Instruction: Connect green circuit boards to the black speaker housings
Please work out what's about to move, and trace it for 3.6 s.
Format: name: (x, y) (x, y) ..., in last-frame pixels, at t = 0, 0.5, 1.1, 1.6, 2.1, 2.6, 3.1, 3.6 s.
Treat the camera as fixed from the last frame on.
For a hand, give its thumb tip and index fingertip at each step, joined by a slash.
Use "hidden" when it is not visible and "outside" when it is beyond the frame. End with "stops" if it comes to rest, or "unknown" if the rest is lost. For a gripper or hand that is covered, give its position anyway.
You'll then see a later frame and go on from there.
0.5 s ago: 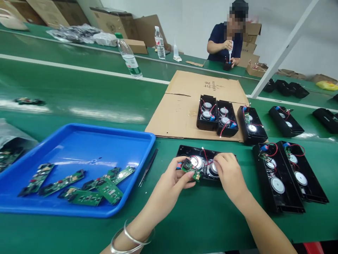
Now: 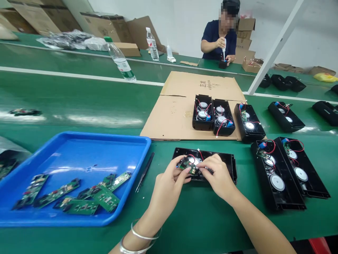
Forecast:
green circuit board: (190, 165) (189, 167) (191, 167) (185, 163) (191, 164) (192, 167) (195, 170) (195, 169)
left hand: (192, 168)/(186, 157) (193, 171)/(193, 161) (192, 172)/(194, 163) (186, 165)/(184, 157) (194, 166)/(191, 157) (196, 170)/(197, 161) (194, 171)/(197, 164) (195, 171)/(195, 163)
right hand: (200, 167)/(195, 168) (198, 169)/(196, 176) (198, 170)/(194, 169) (201, 161)/(198, 162) (202, 170)/(198, 176) (204, 169)/(201, 180) (201, 173)/(200, 167) (207, 181)/(204, 164)

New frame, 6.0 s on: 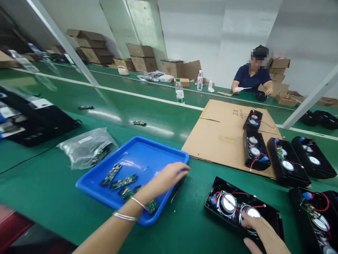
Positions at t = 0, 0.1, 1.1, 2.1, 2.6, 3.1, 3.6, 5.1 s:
green circuit board: hidden hidden (196, 192) (198, 192) (201, 200) (203, 197) (207, 200) (227, 201)
left hand: (187, 174)/(191, 172) (171, 174)/(175, 173) (197, 193)/(199, 190) (202, 189)/(201, 190) (209, 210)/(212, 195) (204, 203)/(212, 193) (204, 206)/(217, 197) (232, 205)/(229, 198)

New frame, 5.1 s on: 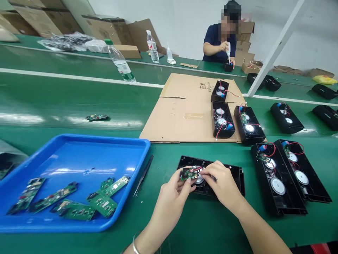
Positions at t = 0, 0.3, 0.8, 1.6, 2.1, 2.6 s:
green circuit board: (191, 174) (191, 175) (193, 177) (192, 173) (197, 174) (200, 173)
left hand: (193, 177)/(194, 171) (194, 178)/(197, 172) (194, 182)/(203, 171) (195, 176)/(195, 170) (200, 177)/(200, 172) (201, 178)/(204, 174)
right hand: (203, 174)/(198, 178) (201, 175)/(198, 179) (201, 177)/(197, 172) (228, 168)/(223, 171) (206, 183)/(204, 189) (208, 178)/(208, 187)

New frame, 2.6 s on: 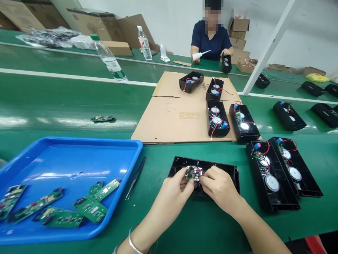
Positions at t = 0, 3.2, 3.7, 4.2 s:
green circuit board: (193, 174) hidden (279, 107) (279, 107)
green circuit board: (104, 119) (104, 119) (122, 116) (115, 154)
black speaker housing: (204, 178) (262, 118) (269, 117) (269, 117)
black speaker housing: (218, 119) (218, 119) (188, 183) (193, 188)
left hand: (195, 179)/(198, 175) (156, 134)/(161, 138) (128, 114)/(126, 113) (124, 166)/(123, 157)
right hand: (202, 178)/(202, 187) (258, 116)/(266, 115) (201, 189)/(198, 184) (160, 201)/(151, 186)

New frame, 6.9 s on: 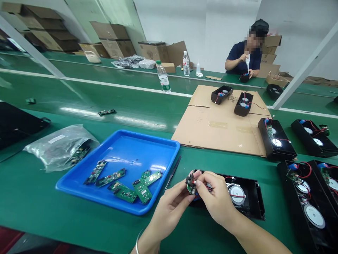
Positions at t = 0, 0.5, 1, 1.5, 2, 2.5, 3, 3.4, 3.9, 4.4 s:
green circuit board: (191, 183) (186, 185) (199, 189) (208, 191) (209, 191) (209, 191) (210, 191) (210, 197) (204, 191) (205, 189)
left hand: (194, 194)/(197, 175) (188, 198)/(189, 179) unknown
right hand: (197, 181)/(200, 194) (217, 178)/(214, 184) (243, 191)/(244, 197) (231, 193)/(229, 198) (222, 194)/(219, 196) (221, 195)/(218, 201) (222, 194)/(217, 200) (223, 193)/(220, 199) (231, 179)/(226, 175) (231, 194)/(228, 199)

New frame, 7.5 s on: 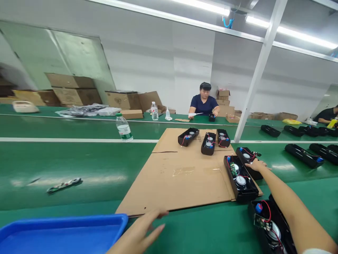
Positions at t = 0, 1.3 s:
black speaker housing: (209, 143) (199, 150)
black speaker housing: (189, 137) (183, 144)
left hand: (162, 225)/(170, 218) (180, 152)/(181, 154)
right hand: (244, 163)/(254, 160) (202, 153)/(204, 151)

